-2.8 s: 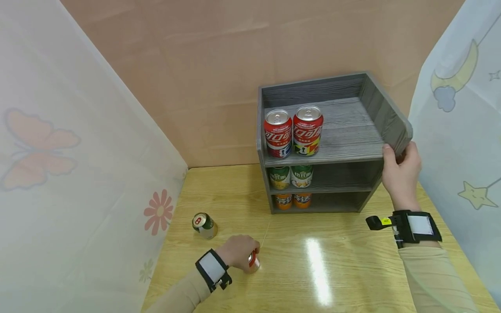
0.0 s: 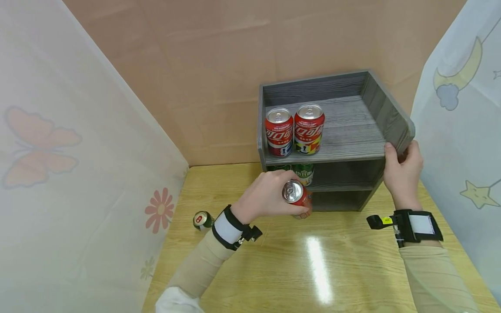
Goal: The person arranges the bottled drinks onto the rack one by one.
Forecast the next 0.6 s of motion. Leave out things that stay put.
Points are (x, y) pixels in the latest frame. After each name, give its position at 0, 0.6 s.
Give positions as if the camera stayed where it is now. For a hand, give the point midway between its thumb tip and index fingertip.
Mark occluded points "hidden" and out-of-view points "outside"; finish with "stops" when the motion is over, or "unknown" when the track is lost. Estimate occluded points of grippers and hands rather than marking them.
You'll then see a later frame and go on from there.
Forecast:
red Coca-Cola can: (297, 199) (327, 149)
left hand: (307, 199) (340, 150)

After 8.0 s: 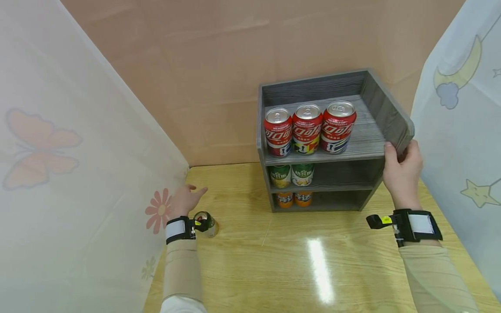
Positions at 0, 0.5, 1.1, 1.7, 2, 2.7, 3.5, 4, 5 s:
green and yellow drink can: (206, 224) (206, 224) (208, 224) (212, 223) (217, 215) (230, 206) (249, 200) (261, 199) (287, 196)
left hand: (203, 190) (208, 214) (212, 221) (213, 217) (218, 212) (234, 203) (254, 202) (268, 203) (292, 197)

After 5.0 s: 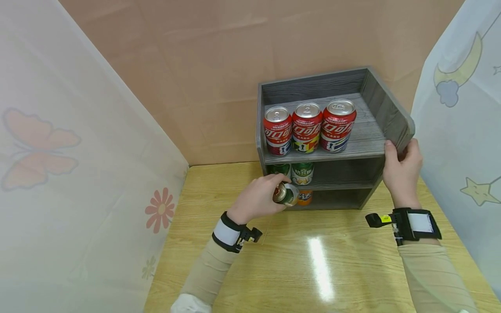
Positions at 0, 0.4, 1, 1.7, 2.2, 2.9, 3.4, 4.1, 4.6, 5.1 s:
green and yellow drink can: (287, 195) (297, 194) (320, 185) (331, 182) (332, 178) (335, 175) stops
left hand: (292, 196) (304, 195) (327, 191) (341, 182) (341, 179) (343, 172) (339, 168) (335, 162) (334, 160) (339, 173)

